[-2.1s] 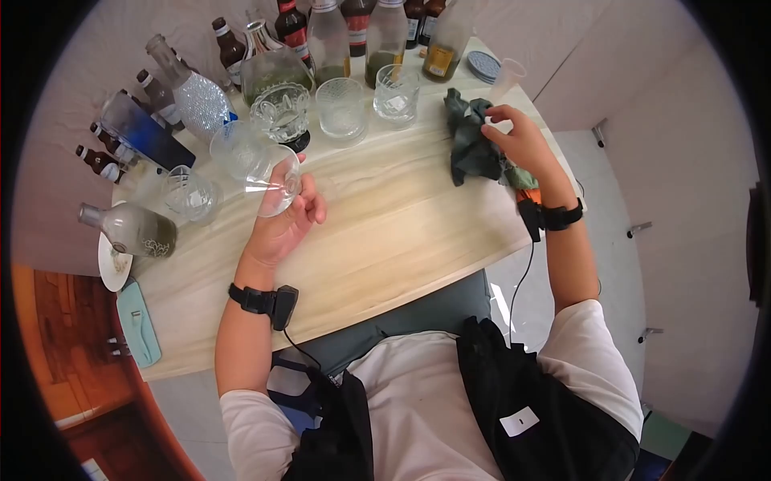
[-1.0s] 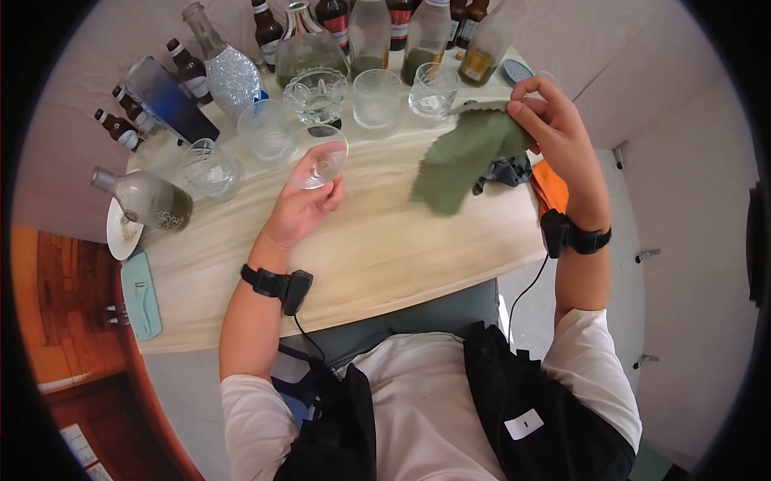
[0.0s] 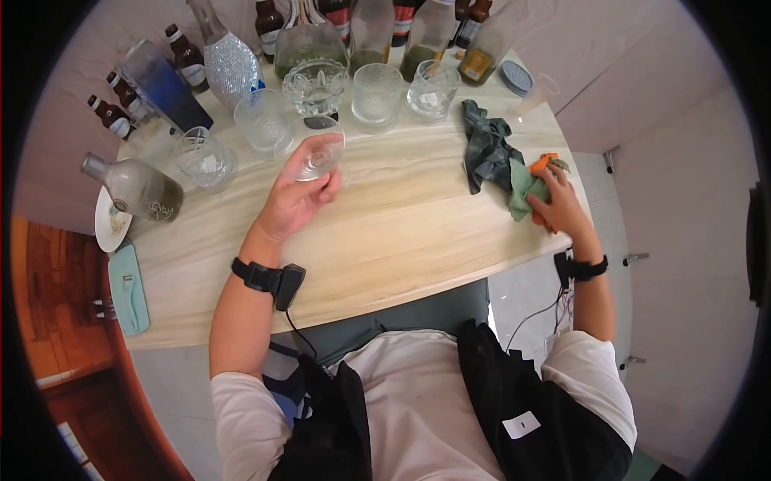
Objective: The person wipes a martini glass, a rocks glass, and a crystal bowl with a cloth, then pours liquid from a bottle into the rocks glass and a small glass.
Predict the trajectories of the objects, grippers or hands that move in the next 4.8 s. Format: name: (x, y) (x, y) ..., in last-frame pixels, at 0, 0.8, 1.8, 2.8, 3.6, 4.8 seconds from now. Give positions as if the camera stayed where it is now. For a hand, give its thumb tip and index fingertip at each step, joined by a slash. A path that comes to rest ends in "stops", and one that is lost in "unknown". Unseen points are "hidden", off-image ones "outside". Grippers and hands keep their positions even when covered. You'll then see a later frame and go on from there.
clear martini glass: (313, 154) (258, 160) (285, 172) (348, 156) (354, 187) (361, 173)
dark gray cloth: (488, 148) (488, 148) (488, 148) (463, 158) (401, 183) (407, 172)
light green cloth: (526, 189) (284, 312) (531, 202) (533, 181) stops
orange cloth: (546, 174) (285, 235) (529, 162) (552, 177) stops
left hand: (329, 176)/(340, 139) (284, 201)/(290, 137) (307, 203)/(312, 156) (353, 177)/(352, 161) (355, 173)/(370, 176) (356, 179)/(372, 202)
right hand: (535, 195)/(538, 173) (284, 294)/(262, 281) (541, 198)/(532, 181) (458, 92)/(457, 101) (389, 180)/(378, 147) (394, 181)/(383, 153)

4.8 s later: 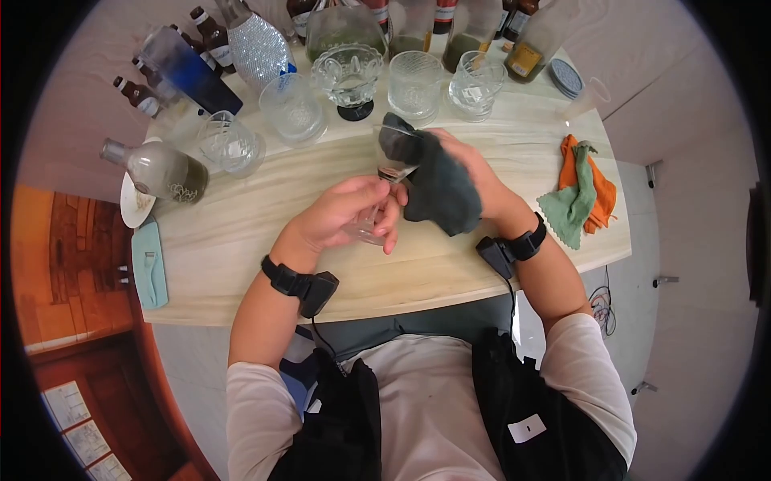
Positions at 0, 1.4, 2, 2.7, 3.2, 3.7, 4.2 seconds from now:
clear martini glass: (389, 172) (393, 178) (393, 176) (391, 175) (390, 174) (386, 173) (400, 145)
left hand: (383, 179)/(399, 204) (393, 175)/(403, 207) (379, 164)/(395, 202) (378, 165)/(392, 205) (373, 163)/(390, 202) (376, 163)/(385, 196) (394, 162)/(374, 184)
right hand: (426, 183)/(416, 151) (420, 188)/(414, 169) (417, 186)/(409, 166) (417, 184)/(409, 162) (418, 181)/(410, 162) (414, 178)/(407, 159) (417, 168)/(411, 146)

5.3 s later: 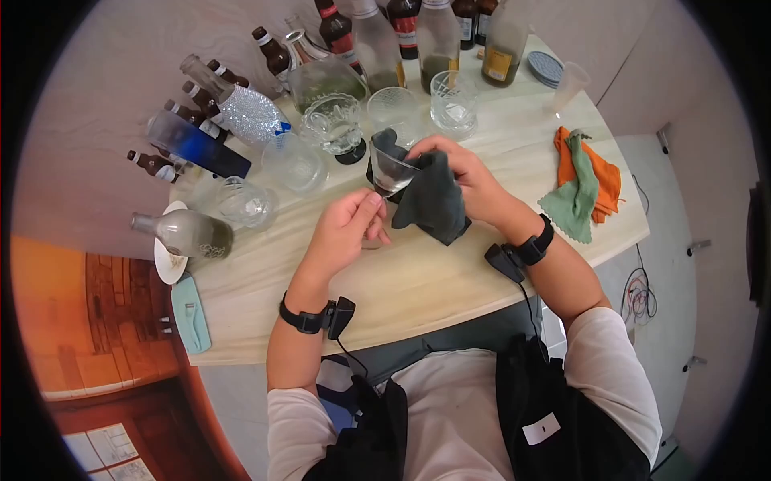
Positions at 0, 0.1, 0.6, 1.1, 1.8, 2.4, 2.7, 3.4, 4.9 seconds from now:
clear martini glass: (389, 174) (391, 175) (393, 183) (392, 177) (409, 196) (402, 215) (392, 215) (391, 190) (399, 196)
dark gray cloth: (428, 196) (442, 189) (425, 204) (428, 207) (434, 207) (394, 234) (390, 231) (388, 217) (368, 209)
left hand: (379, 196)/(385, 218) (382, 198)/(384, 217) (389, 203)/(387, 218) (385, 198)/(385, 214) (367, 197)/(390, 181) (377, 233)/(395, 221) (375, 218)/(392, 211) (384, 212)/(399, 208) (389, 224)/(387, 194)
right hand: (425, 187)/(416, 170) (430, 190)/(417, 164) (420, 205)/(414, 191) (420, 196)/(409, 181) (435, 176)/(412, 161) (427, 187)/(409, 180) (416, 209)/(403, 197) (415, 188)/(413, 180) (414, 232)/(393, 200)

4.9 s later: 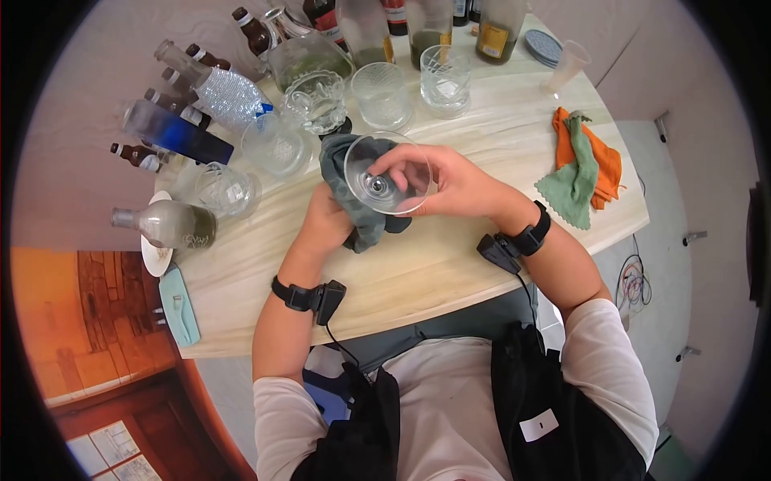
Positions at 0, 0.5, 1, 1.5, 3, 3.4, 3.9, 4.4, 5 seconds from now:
clear martini glass: (385, 178) (401, 181) (405, 166) (402, 178) (396, 161) (419, 162) (396, 180) (383, 177) (380, 178)
dark gray cloth: (353, 192) (364, 186) (349, 171) (337, 179) (345, 182) (362, 186) (341, 184) (346, 191) (337, 189)
left hand: (376, 208)/(374, 175) (371, 204)/(377, 187) (337, 173)/(346, 167) (300, 165)/(328, 151) (339, 172)/(359, 169) (367, 182)/(388, 181) (343, 175)/(352, 163) (350, 185)/(349, 164) (349, 180)/(347, 160)
right hand: (402, 218)/(379, 183) (405, 230)/(379, 124) (409, 204)/(395, 130) (422, 206)/(397, 127) (401, 187)/(393, 118) (392, 206)/(376, 157) (403, 203)/(398, 172) (400, 190)/(408, 179) (417, 164)/(407, 168)

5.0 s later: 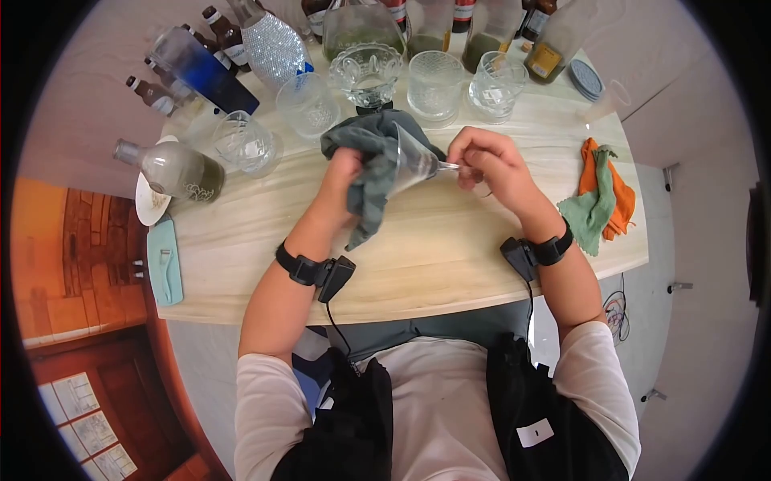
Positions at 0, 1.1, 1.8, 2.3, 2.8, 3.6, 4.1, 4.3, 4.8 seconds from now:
clear martini glass: (424, 164) (416, 153) (422, 147) (428, 152) (423, 155) (476, 154) (449, 171) (441, 169) (454, 160)
dark gray cloth: (371, 166) (367, 159) (368, 166) (375, 169) (371, 161) (379, 174) (393, 182) (386, 181) (366, 177)
left hand: (387, 159)/(387, 139) (375, 154)/(377, 138) (380, 166)/(383, 147) (392, 171)/(387, 132) (376, 160)/(386, 145) (380, 174)/(389, 160) (401, 192)/(413, 171) (394, 180)/(405, 169) (353, 165)/(364, 154)
right hand: (465, 158)/(454, 160) (474, 148)/(465, 149) (468, 153)/(480, 142) (484, 131)/(479, 146) (471, 132)/(463, 132) (504, 121)/(491, 135) (488, 129)/(483, 145) (483, 127)/(483, 143) (502, 118)/(496, 137)

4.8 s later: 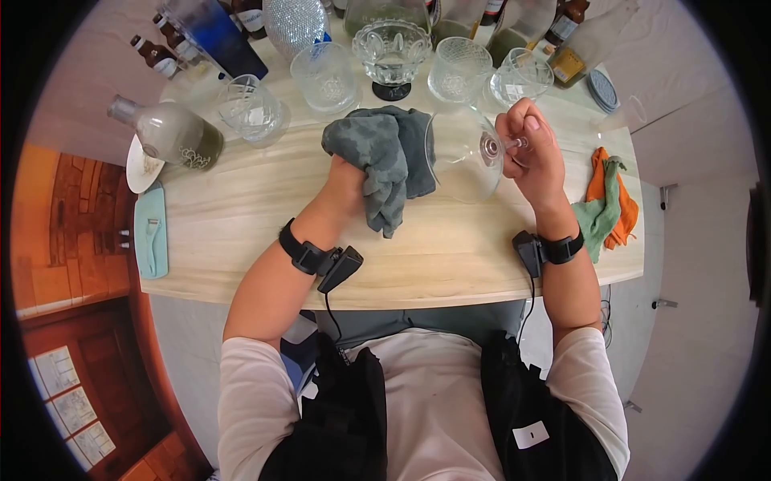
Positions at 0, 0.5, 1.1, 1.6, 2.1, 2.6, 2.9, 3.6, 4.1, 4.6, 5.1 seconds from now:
clear martini glass: (476, 150) (479, 157) (480, 153) (494, 136) (496, 136) (476, 152) (470, 143) (442, 149) (615, 101) (596, 98) (580, 95)
dark gray cloth: (381, 156) (381, 155) (385, 157) (381, 161) (379, 161) (417, 175) (421, 171) (394, 158) (403, 157) stops
left hand: (369, 142)/(382, 132) (385, 145)/(400, 127) (404, 157)/(422, 144) (410, 172)/(415, 142) (393, 179)/(403, 153) (421, 169)/(431, 137) (416, 146)/(423, 122) (385, 128)/(389, 108) (378, 119)/(383, 104) (371, 117)/(379, 108) (368, 117)/(379, 107)
right hand: (530, 115)/(521, 133) (536, 119)/(521, 135) (539, 117)/(526, 132) (549, 114)/(535, 126) (548, 112)/(533, 126) (534, 119)/(522, 130) (524, 118)/(515, 127) (477, 166)/(477, 155) (590, 97)/(579, 96) (571, 103)/(565, 103) (564, 109)/(566, 110)

